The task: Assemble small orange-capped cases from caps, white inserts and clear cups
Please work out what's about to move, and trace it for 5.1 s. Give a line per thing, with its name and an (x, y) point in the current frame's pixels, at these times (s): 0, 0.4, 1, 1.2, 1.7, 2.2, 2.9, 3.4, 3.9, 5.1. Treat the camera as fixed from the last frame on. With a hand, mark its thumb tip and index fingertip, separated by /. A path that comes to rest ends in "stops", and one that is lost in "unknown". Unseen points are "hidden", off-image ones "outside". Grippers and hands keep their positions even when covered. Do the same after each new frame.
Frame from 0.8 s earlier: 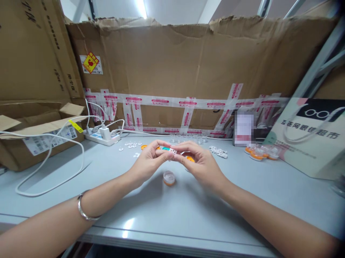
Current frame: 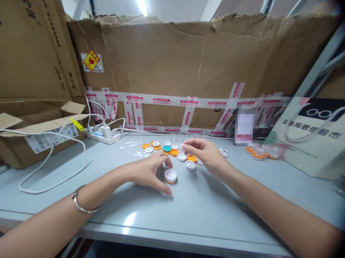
orange and white round base: (171, 176) (172, 176) (172, 174) (172, 174) (172, 173) (171, 167) (177, 164) (177, 166) (176, 166) (172, 166)
small white figure insert: (182, 147) (171, 169) (171, 169) (171, 169) (172, 167) (170, 160) (180, 155) (179, 158) (179, 157) (175, 159)
clear plastic cup: hidden hidden hidden hidden hidden (204, 135) (184, 146) (181, 152) (179, 155) (175, 158)
left hand: (172, 192)/(172, 169) (175, 184)/(172, 173) (176, 180)/(174, 172) (175, 181)/(173, 173) (176, 180)/(172, 172) (177, 174)/(173, 168) (183, 166)/(189, 165) (180, 169)/(177, 159) (179, 168)/(174, 163) (178, 171)/(168, 163)
right hand: (181, 146)/(182, 146) (172, 167)/(167, 167) (174, 170)/(170, 171) (173, 169)/(169, 170) (185, 144)/(181, 140) (201, 132)/(201, 131) (191, 143)/(188, 135) (182, 157)/(177, 146) (181, 160)/(177, 151) (172, 166)/(175, 155)

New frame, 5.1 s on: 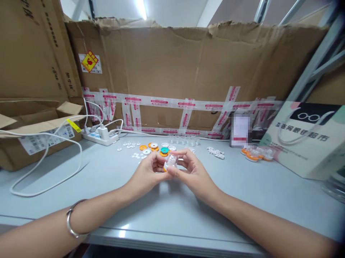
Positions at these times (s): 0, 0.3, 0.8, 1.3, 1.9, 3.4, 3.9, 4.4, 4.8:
orange and white round base: (169, 168) (172, 166) (239, 139) hidden hidden (238, 154) stops
clear plastic cup: (172, 160) (174, 158) (240, 133) hidden hidden (239, 149) stops
small white spindle: hidden hidden hidden hidden (137, 135) (169, 171) (169, 174) stops
left hand: (175, 173)/(166, 165) (177, 180)/(170, 163) (171, 168)/(171, 164) (167, 164)/(169, 165) (138, 136)/(138, 136) (170, 174)/(168, 174) (147, 143)/(147, 144) (150, 152)/(146, 152) (148, 152)/(147, 153)
right hand: (169, 167)/(173, 157) (171, 165)/(173, 154) (232, 136)/(238, 132) (235, 151)/(238, 142) (237, 150)/(237, 141) (185, 159)/(183, 162) (190, 155)/(188, 158) stops

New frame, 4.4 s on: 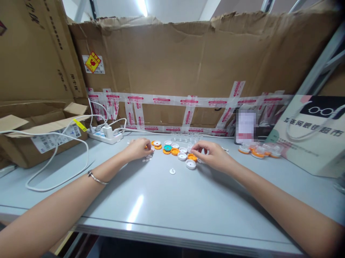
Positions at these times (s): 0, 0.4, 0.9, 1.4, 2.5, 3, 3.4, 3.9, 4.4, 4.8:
round white disc insert: (151, 149) (150, 149) (172, 155) (173, 170) (170, 171) stops
tiny white gear: hidden hidden hidden hidden (131, 157) (149, 151) (167, 165) (169, 168) (167, 165) (166, 169)
left hand: (153, 150)/(149, 150) (151, 149)/(150, 151) (166, 156)/(167, 159) (171, 171)/(172, 175) (129, 159)/(129, 159) (145, 153)/(147, 156) (168, 165)/(168, 167) (169, 168)/(169, 170) (166, 166)/(169, 168) (164, 171)/(169, 172)
right hand: (193, 151)/(191, 154) (192, 151)/(191, 154) (191, 151)/(190, 154) (187, 158)/(185, 161) (174, 176)/(169, 168) (173, 175)/(169, 167) (173, 174)/(172, 165) (173, 175)/(174, 166) (173, 173)/(171, 168) (173, 173)/(171, 170)

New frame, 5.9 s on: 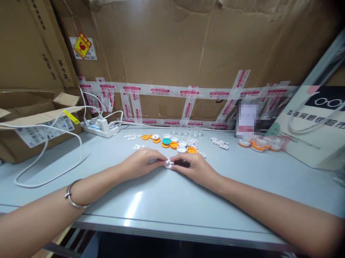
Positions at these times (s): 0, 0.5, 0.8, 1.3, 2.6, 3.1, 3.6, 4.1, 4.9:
round white disc insert: (169, 165) (169, 165) (169, 165) (169, 165) (168, 164) (169, 164) (167, 169) (168, 172) (168, 172)
tiny white gear: hidden hidden hidden hidden (135, 148) (137, 148) (161, 175) (165, 175) (165, 175)
left hand: (165, 163)/(169, 164) (164, 164)/(171, 165) (164, 164)/(169, 166) (164, 165)/(170, 166) (134, 148)/(133, 147) (135, 147)/(135, 148) (156, 177)/(161, 180) (162, 175)/(165, 181) (159, 180)/(169, 180)
right hand: (172, 166)/(168, 164) (172, 167)/(167, 163) (172, 167)/(167, 163) (172, 167)/(166, 164) (172, 169)/(169, 163) (171, 169)/(166, 160) (169, 177)/(166, 164) (169, 181)/(166, 167) (168, 181)/(168, 170)

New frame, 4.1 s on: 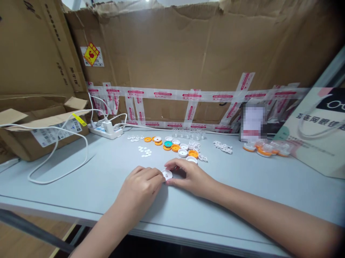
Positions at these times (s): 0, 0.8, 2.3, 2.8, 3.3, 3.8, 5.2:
tiny white gear: hidden hidden (139, 154) (145, 154) (172, 154) (168, 167) (167, 170)
left hand: (161, 178)/(164, 183) (158, 182)/(167, 182) (137, 155)/(140, 157) (142, 154)/(144, 158) (169, 155)/(173, 157) (165, 181)/(165, 167) (166, 180)/(167, 170)
right hand: (167, 183)/(165, 170) (167, 183)/(167, 173) (166, 181)/(167, 171) (168, 172)/(168, 165) (175, 159)/(173, 155) (172, 167)/(170, 170) (180, 171)/(167, 172)

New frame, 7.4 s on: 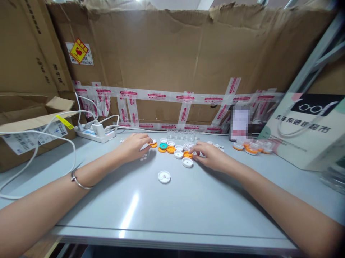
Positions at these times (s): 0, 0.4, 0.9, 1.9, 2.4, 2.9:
round orange cap: (188, 155) (187, 150) (173, 160) (163, 159) (164, 166) (165, 168)
left hand: (150, 146)/(153, 144) (151, 145)/(154, 144) (169, 153)/(172, 158) (164, 160)/(162, 160) (164, 168)/(163, 168) (163, 170)/(164, 171)
right hand: (193, 155)/(189, 156) (190, 151)/(190, 153) (174, 155)/(174, 160) (169, 169)/(173, 157) (165, 182)/(172, 165) (164, 181)/(171, 164)

